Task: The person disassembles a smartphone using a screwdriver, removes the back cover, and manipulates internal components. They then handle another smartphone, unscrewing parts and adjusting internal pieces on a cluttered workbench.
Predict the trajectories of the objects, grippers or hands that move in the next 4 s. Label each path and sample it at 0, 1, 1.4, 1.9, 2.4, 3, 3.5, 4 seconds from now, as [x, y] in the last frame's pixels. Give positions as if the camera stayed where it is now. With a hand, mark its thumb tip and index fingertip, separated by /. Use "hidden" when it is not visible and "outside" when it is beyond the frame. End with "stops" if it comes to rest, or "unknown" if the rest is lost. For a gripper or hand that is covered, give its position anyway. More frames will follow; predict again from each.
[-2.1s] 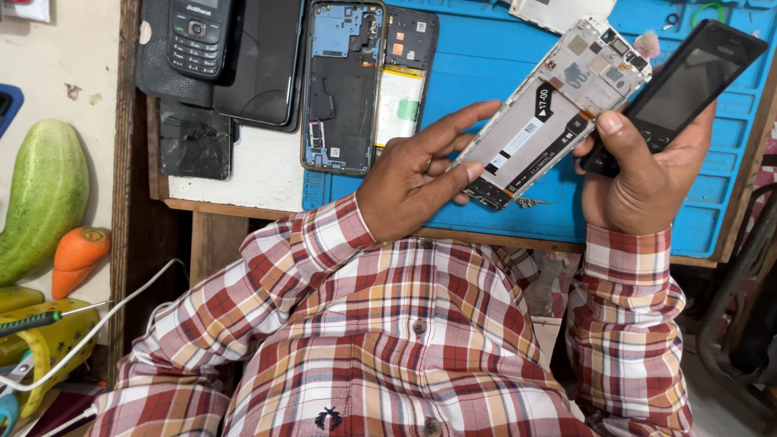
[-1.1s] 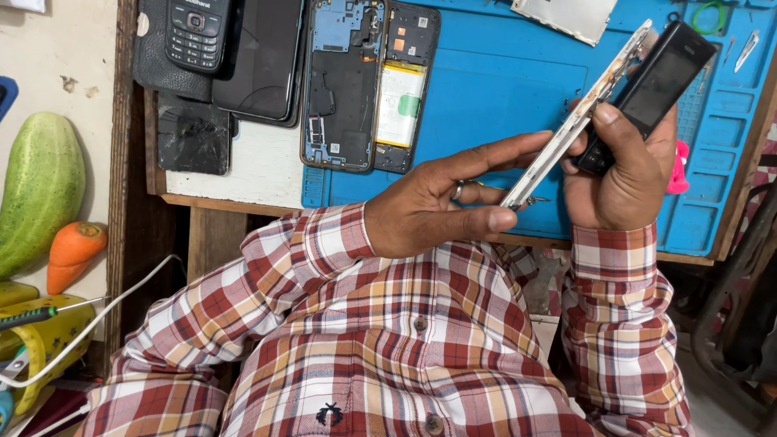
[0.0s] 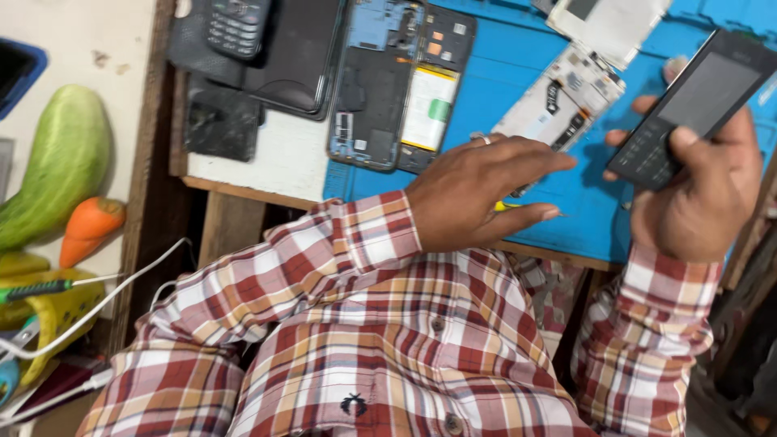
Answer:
black keypad phone: [694, 112] [310, 42] [309, 44] [290, 47] stops
white-backed phone display assembly: [556, 112] [553, 108] [559, 110] [558, 107] [569, 121] [547, 137] [520, 161] [532, 180]
left hand: [551, 209]/[567, 149] [294, 6]/outside [301, 33]/[274, 13] [478, 190]/[486, 159] [508, 161]/[519, 102] [502, 133]/[534, 69] [498, 147]/[533, 87] [519, 183]/[540, 149]
right hand: [682, 128]/[683, 91] [513, 176]/[525, 135] [557, 162]/[577, 141] [547, 161]/[584, 140] [585, 159]/[598, 153] [561, 164]/[584, 150] [566, 157]/[592, 129] [595, 174]/[607, 164]

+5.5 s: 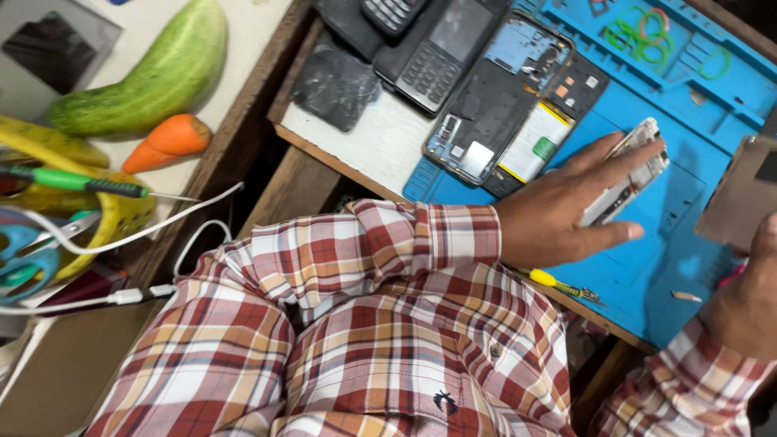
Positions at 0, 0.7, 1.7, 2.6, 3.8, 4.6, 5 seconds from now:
white-backed phone display assembly: [622, 176] [562, 268] stops
silver and black inner cover plate: [741, 194] [724, 224] [552, 126] [553, 121] [559, 137] [553, 146] [604, 147]
black and blue phone back housing: [499, 97] [499, 97] [518, 69] [520, 78] [521, 101] [517, 102] [527, 98]
opened smartphone body with battery: [545, 127] [545, 127] [545, 127] [545, 127] [545, 127] [551, 145] [599, 146]
left hand: [631, 233]/[654, 137] [438, 88]/[449, 36] [495, 138]/[472, 122] [505, 152]/[516, 118] [491, 198]/[505, 159] [491, 185]/[508, 148] [495, 186]/[510, 135]
right hand: [747, 229]/[730, 205] [715, 261]/[709, 245] [526, 163]/[549, 151] [496, 201]/[516, 154] [555, 133]/[609, 68] [542, 156]/[604, 78] [613, 145]/[670, 99]

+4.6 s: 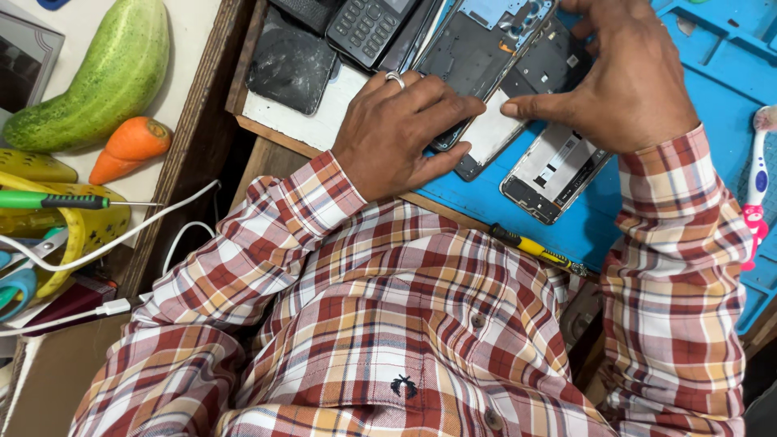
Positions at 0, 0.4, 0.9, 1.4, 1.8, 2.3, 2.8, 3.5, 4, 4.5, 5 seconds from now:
silver and black inner cover plate: [520, 97] [564, 92] [628, 134] [570, 122] [580, 115] [579, 124] [575, 133] [569, 133] [568, 135] [577, 137] [581, 152]
black and blue phone back housing: [478, 55] [486, 47] [480, 72] stops
opened smartphone body with battery: [520, 97] [570, 87] [651, 134] [568, 125] [593, 112] [594, 124] [588, 135] [582, 134] [579, 136] [600, 129] [610, 142]
left hand: [465, 148]/[476, 106] [467, 148]/[475, 92] [577, 136]/[596, 116] [545, 122]/[558, 115] [537, 116]/[570, 104] [536, 128]/[564, 102] [542, 155]/[559, 110] [527, 121]/[547, 75] [531, 125]/[550, 75] [536, 136]/[553, 82] [542, 151]/[563, 96]
right hand: [517, 110]/[573, 15] [586, 88]/[641, 28] [663, 111]/[723, 25] [576, 159]/[621, 92] [590, 151]/[626, 101] [582, 167]/[641, 92] [576, 179]/[641, 98] [597, 158]/[633, 103] [589, 164]/[632, 103] [591, 163]/[639, 101] [623, 154]/[621, 146]

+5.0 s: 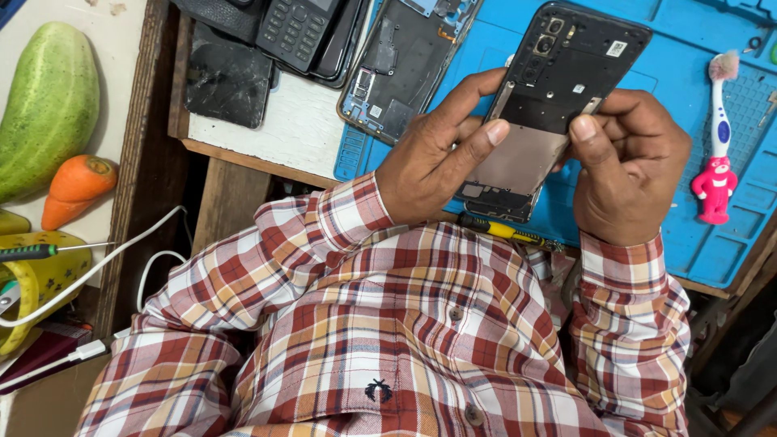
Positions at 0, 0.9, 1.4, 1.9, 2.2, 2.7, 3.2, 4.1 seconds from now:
silver and black inner cover plate: [538, 125] [458, 65] [429, 65] [471, 112] [516, 169] [519, 146] [527, 148] [505, 140]
opened smartphone body with battery: [541, 117] [458, 65] [428, 70] [471, 112] [522, 159] [523, 137] [531, 139] [508, 132]
yellow and black screwdriver: [510, 233] [510, 233] [510, 233] [609, 211] [607, 172] [579, 145] [576, 154] [551, 164]
left hand: [496, 130]/[510, 70] [442, 68]/[448, 44] [403, 45]/[406, 23] [453, 102]/[480, 73] [489, 159]/[507, 146] [501, 154]/[509, 133] [499, 160]/[501, 139] [488, 140]/[495, 123]
right hand: [582, 121]/[580, 113] outside [546, 275]/[557, 237] [602, 226]/[617, 212] [592, 183]/[618, 168] [599, 158]/[624, 132] [617, 157]/[617, 142] [587, 176]/[596, 166]

